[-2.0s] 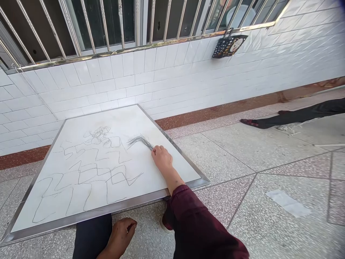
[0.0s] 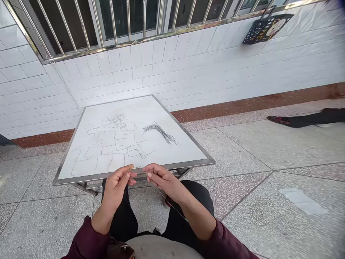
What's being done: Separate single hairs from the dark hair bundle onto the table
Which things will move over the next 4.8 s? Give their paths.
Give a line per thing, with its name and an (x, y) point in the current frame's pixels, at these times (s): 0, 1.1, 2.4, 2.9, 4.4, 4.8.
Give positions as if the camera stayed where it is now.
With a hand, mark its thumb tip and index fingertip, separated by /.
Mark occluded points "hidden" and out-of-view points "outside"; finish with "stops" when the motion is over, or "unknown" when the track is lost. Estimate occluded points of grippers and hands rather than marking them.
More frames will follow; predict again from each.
single thin hair strand: (157, 187) (149, 196) (133, 194) (129, 198) (126, 206) (127, 204)
left hand: (130, 172)/(132, 166) (123, 186)/(124, 174) (127, 187)/(130, 176) (128, 187)/(130, 179) (122, 189)/(126, 180) (122, 189)/(126, 179)
right hand: (147, 171)/(143, 171) (142, 185)/(140, 185) (134, 195)/(135, 191) (129, 199)/(132, 198) (131, 219)/(130, 222) (135, 217)/(129, 216)

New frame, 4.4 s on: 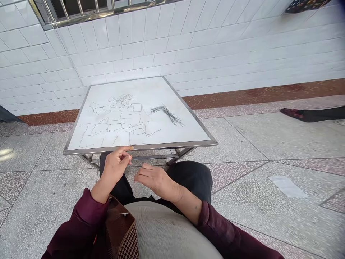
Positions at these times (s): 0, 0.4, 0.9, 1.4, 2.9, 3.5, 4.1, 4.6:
single thin hair strand: (133, 170) (133, 168) (134, 171) (134, 172) (129, 165) (133, 155) (135, 162) (127, 162)
left hand: (130, 157)/(133, 149) (129, 157)/(133, 150) (132, 159)/(137, 152) (132, 159)/(136, 151) (127, 152)/(129, 143) (108, 149)/(111, 144) (131, 159)/(127, 149) (128, 158)/(124, 148)
right hand: (137, 179)/(136, 182) (141, 177)/(135, 177) (140, 183)/(135, 184) (142, 185)/(135, 185) (130, 170)/(131, 167) (134, 163)/(136, 163) (134, 168)/(136, 169) (138, 166)/(134, 168)

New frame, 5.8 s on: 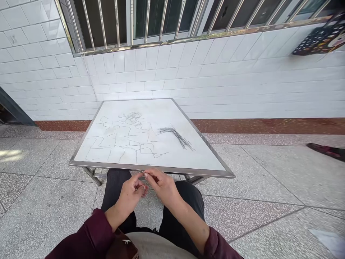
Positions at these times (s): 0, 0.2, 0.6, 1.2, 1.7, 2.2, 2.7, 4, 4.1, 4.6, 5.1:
single thin hair strand: (145, 180) (146, 180) (145, 181) (165, 152) (163, 151) (171, 156) (166, 154) (169, 155) stops
left hand: (147, 187)/(147, 175) (147, 187)/(150, 179) (147, 188)/(148, 181) (123, 182)/(125, 177) (124, 182)/(127, 178) (124, 181)/(127, 177) (125, 181)/(128, 178) (128, 181)/(131, 179) stops
right hand: (147, 174)/(143, 175) (149, 172)/(145, 171) (146, 172)/(144, 171) (167, 145)/(165, 146) (166, 143)/(164, 146) (174, 150)/(172, 151) (168, 154)/(165, 154) (187, 137)/(186, 139) (190, 139)/(189, 140) (188, 140)/(188, 142) (193, 141)/(191, 140)

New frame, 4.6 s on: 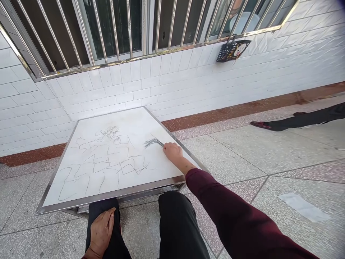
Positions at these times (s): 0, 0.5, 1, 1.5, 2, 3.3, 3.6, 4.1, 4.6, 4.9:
single thin hair strand: (157, 140) (160, 145) (154, 182) (133, 210) (126, 229) (127, 224) (127, 223) (126, 219) (129, 218) (125, 220)
left hand: (112, 215)/(116, 210) (112, 215)/(116, 210) (94, 195)/(99, 187) (119, 210)/(121, 192) (128, 231)/(132, 208) (122, 222)/(122, 200) (123, 224)/(125, 203) (119, 223)/(125, 203) (125, 223)/(128, 204) (125, 218)/(122, 200)
right hand: (163, 147)/(164, 149) (167, 149)/(165, 148) (156, 182)/(154, 179) (144, 212)/(141, 208) (132, 229)/(130, 236) (133, 227)/(133, 222) (133, 223)/(131, 224) (131, 219)/(129, 220) (135, 213)/(136, 222) (129, 219)/(129, 223)

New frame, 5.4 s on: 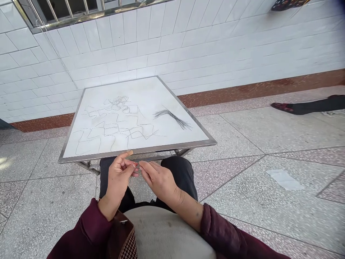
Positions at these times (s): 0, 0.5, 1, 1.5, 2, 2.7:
left hand: (136, 163)/(132, 153) (134, 163)/(132, 154) (133, 161)/(130, 154) (134, 164)/(132, 154) (134, 162)/(131, 153) (117, 158)/(121, 153)

